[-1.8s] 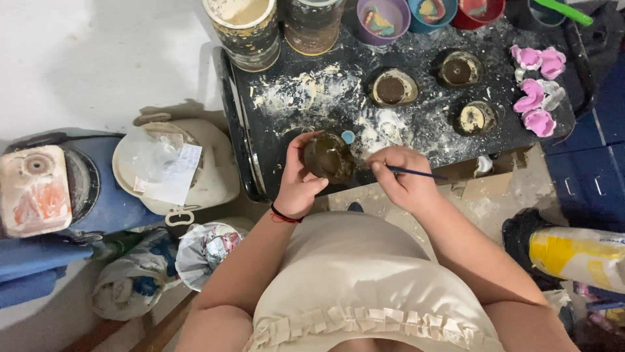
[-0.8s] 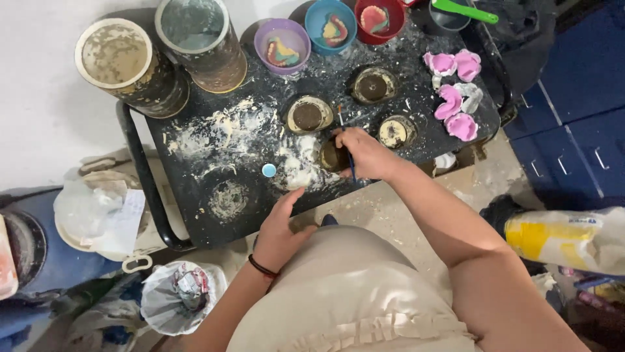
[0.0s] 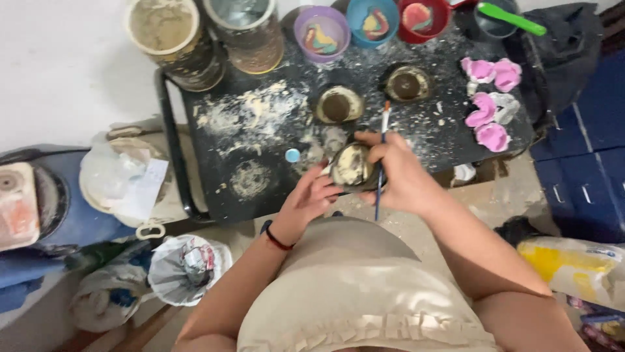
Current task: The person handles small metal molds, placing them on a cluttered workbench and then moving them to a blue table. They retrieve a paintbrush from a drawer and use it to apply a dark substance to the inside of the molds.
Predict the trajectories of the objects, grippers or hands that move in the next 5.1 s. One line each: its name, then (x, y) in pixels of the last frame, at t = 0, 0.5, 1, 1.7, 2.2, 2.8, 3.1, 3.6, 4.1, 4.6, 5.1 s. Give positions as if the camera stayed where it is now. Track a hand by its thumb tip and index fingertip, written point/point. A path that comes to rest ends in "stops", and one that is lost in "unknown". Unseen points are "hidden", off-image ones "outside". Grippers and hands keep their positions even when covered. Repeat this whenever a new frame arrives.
blue-handled paintbrush: (381, 162) (278, 193) (263, 194) (328, 163) (310, 168) (321, 163) (277, 199) (278, 217) (309, 205) (309, 165) (270, 207)
metal mold with yellow plaster patches: (353, 166) (256, 193) (246, 190) (237, 182) (243, 192) (250, 194) (257, 201) (262, 199) (241, 198) (239, 200) (252, 199)
left hand: (330, 202)/(326, 169) (239, 221)/(266, 171) (206, 200)/(264, 178) (202, 185)/(244, 160) (200, 184)/(257, 172) (215, 173)/(269, 170) (233, 177)/(271, 177) (236, 181)/(265, 173) (215, 180)/(245, 172) (216, 181)/(245, 172) (229, 179)/(257, 171)
right hand: (356, 199)/(369, 160) (248, 222)/(265, 189) (229, 224)/(254, 188) (309, 161)/(303, 155) (299, 159)/(295, 157) (301, 156)/(294, 156) (250, 191)/(248, 192) (254, 209)/(259, 208) (288, 200)/(286, 193) (296, 160)/(297, 158) (247, 196)/(243, 195)

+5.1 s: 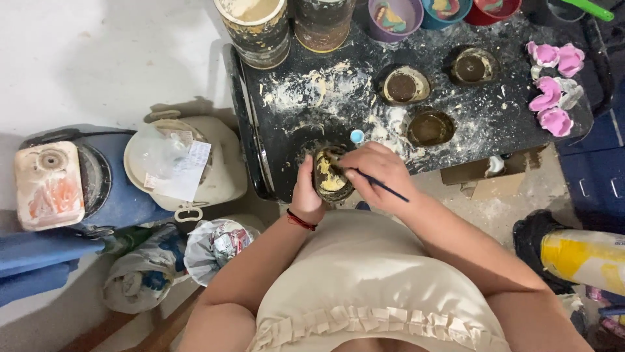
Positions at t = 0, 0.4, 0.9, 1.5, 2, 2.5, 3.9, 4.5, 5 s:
blue-handled paintbrush: (369, 178) (371, 175) (377, 187) (413, 159) (380, 145) (380, 169) (386, 180) (373, 194) (375, 191)
right hand: (347, 167)/(339, 166) (347, 165)/(341, 167) (355, 181)/(356, 190) (391, 148)/(378, 145) (370, 138)/(366, 137) (362, 166)/(357, 165) (361, 176)/(354, 180) (343, 194)/(341, 200) (347, 194)/(344, 202)

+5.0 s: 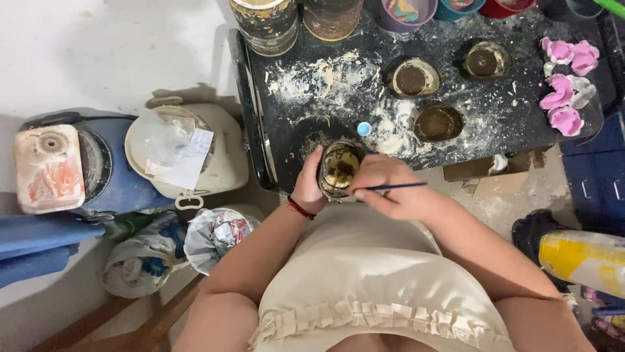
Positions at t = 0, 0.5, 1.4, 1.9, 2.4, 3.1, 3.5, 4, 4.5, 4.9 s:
blue-handled paintbrush: (381, 187) (384, 185) (410, 133) (392, 137) (395, 166) (396, 151) (407, 154) (371, 156) (408, 126) (390, 129)
metal mold with yellow plaster patches: (341, 170) (343, 170) (328, 161) (335, 154) (337, 151) (340, 152) (336, 152) (347, 168) (334, 155) (337, 153)
left hand: (323, 146)/(342, 142) (328, 146)/(345, 140) (305, 150)/(328, 138) (341, 178)/(318, 128) (349, 178)/(325, 124) (354, 178)/(326, 124) (353, 174)/(321, 127) (333, 169)/(347, 145) (320, 161)/(333, 145) (336, 171)/(332, 132)
right hand: (352, 189)/(348, 197) (356, 185)/(352, 193) (389, 131)/(382, 132) (376, 132)/(375, 129) (374, 160)/(371, 162) (377, 142)/(372, 149) (388, 145)/(375, 150) (358, 189)/(356, 157) (391, 125)/(385, 121) (379, 129)/(377, 128)

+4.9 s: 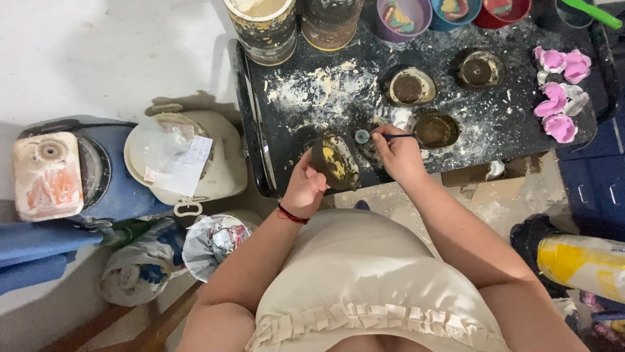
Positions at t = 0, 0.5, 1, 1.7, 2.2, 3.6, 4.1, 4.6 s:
blue-handled paintbrush: (388, 136) (403, 146) (384, 164) (394, 168) (399, 164) (399, 142) (389, 135) (389, 158)
left hand: (334, 178)/(330, 140) (332, 176)/(332, 144) (340, 179)/(337, 142) (342, 180)/(332, 136) (342, 185)/(326, 131) (304, 160)/(345, 154) (311, 164)/(328, 141) (314, 160)/(336, 145)
right hand: (377, 136)/(374, 135) (382, 140)/(372, 142) (365, 164)/(367, 171) (371, 169)/(376, 178) (379, 162)/(378, 171) (384, 138)/(377, 116) (379, 133)/(375, 134) (365, 156)/(359, 155)

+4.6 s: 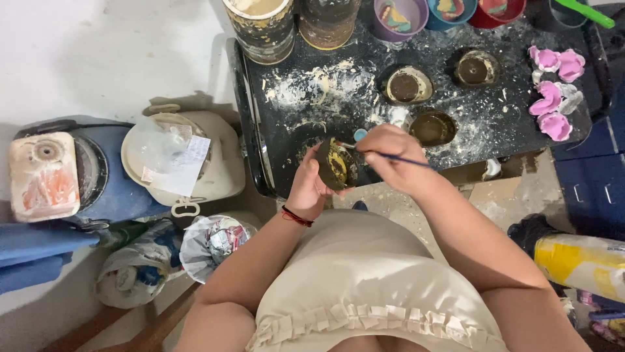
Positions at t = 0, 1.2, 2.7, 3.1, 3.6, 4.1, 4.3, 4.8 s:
blue-handled paintbrush: (387, 155) (394, 163) (499, 120) (507, 112) (463, 90) (416, 95) (409, 134) (401, 200)
metal mold with yellow plaster patches: (336, 164) (338, 160) (483, 123) (491, 115) (490, 121) stops
cream-rimmed metal mold with brown center: (408, 85) (408, 85) (408, 85) (408, 85) (408, 85) (398, 105) (378, 149) (343, 175)
left hand: (312, 158)/(334, 143) (334, 169)/(329, 131) (382, 188)/(391, 155) (389, 187)/(396, 161) (394, 183)/(398, 159) (384, 180)/(375, 152) (390, 184)/(356, 118) (346, 209)/(340, 137)
right hand: (363, 154)/(357, 153) (371, 161)/(371, 168) (482, 146)/(491, 113) (499, 138)/(500, 106) (442, 107)/(448, 86) (407, 132)/(406, 92) (390, 177)/(398, 136) (367, 192)/(371, 180)

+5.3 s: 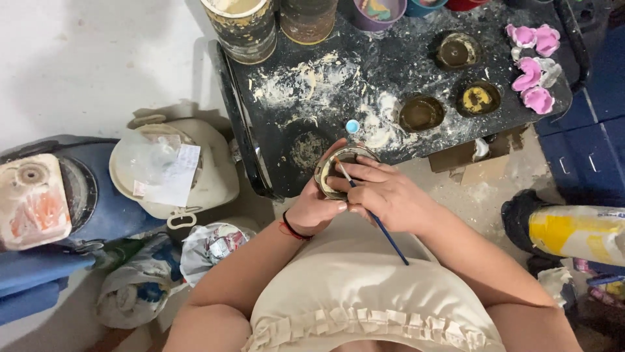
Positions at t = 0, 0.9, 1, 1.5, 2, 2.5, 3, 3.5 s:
blue-handled paintbrush: (371, 210) (384, 138) (380, 140) (379, 135) (397, 125) (375, 172) (386, 185) (352, 152)
cream-rimmed metal mold with brown center: (346, 172) (311, 152) (311, 152) (316, 158) (322, 161) (335, 169) (332, 163) (334, 155)
left hand: (341, 203)/(347, 138) (289, 160)/(320, 152) (276, 158)/(325, 147) (283, 152)/(324, 137) (292, 151)/(318, 136) (312, 148)/(341, 142) (310, 147)/(332, 138) (316, 164)/(319, 138)
right hand: (344, 212)/(350, 200) (368, 138)/(367, 133) (365, 136)/(364, 133) (366, 131)/(362, 129) (380, 122)/(373, 117) (343, 181)/(346, 189) (359, 184)/(357, 187) (337, 184)/(343, 146)

